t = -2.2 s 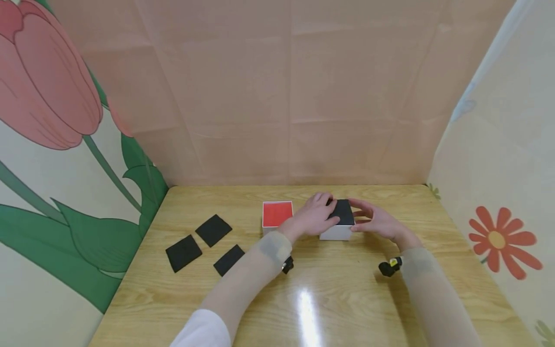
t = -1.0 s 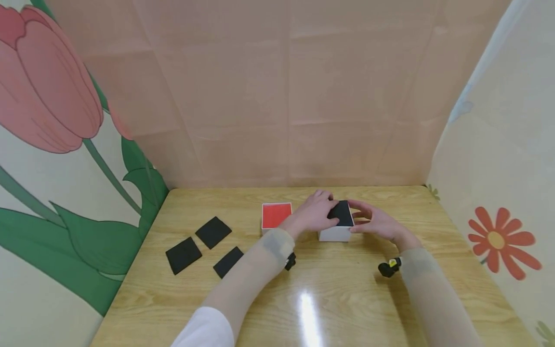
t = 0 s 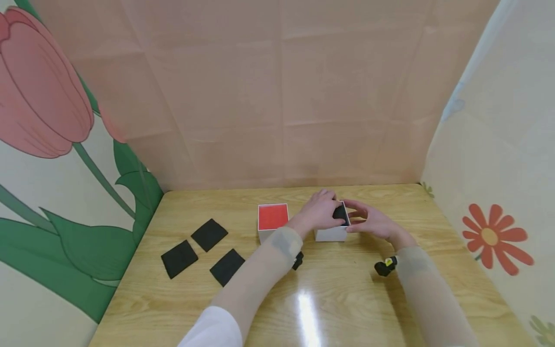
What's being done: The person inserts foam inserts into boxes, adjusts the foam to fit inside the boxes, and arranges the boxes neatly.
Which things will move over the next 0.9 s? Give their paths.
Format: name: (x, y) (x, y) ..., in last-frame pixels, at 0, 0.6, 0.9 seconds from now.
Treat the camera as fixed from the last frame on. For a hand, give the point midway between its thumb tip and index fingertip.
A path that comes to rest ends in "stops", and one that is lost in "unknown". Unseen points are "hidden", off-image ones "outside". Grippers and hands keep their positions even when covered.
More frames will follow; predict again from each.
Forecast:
left hand: (353, 215) (337, 213) (336, 215)

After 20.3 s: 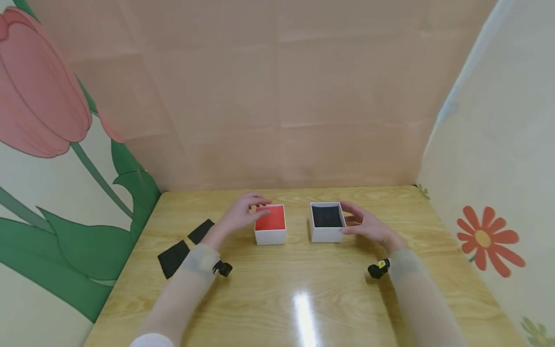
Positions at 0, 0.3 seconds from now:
left hand: (281, 209) (254, 212)

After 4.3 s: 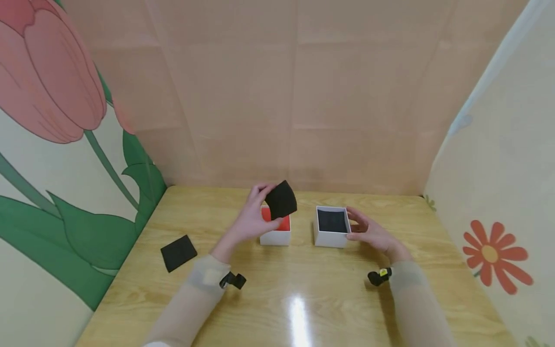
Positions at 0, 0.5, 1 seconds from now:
black square foam insert: (281, 200) (319, 213) (335, 219)
left hand: (290, 203) (328, 213) (342, 218)

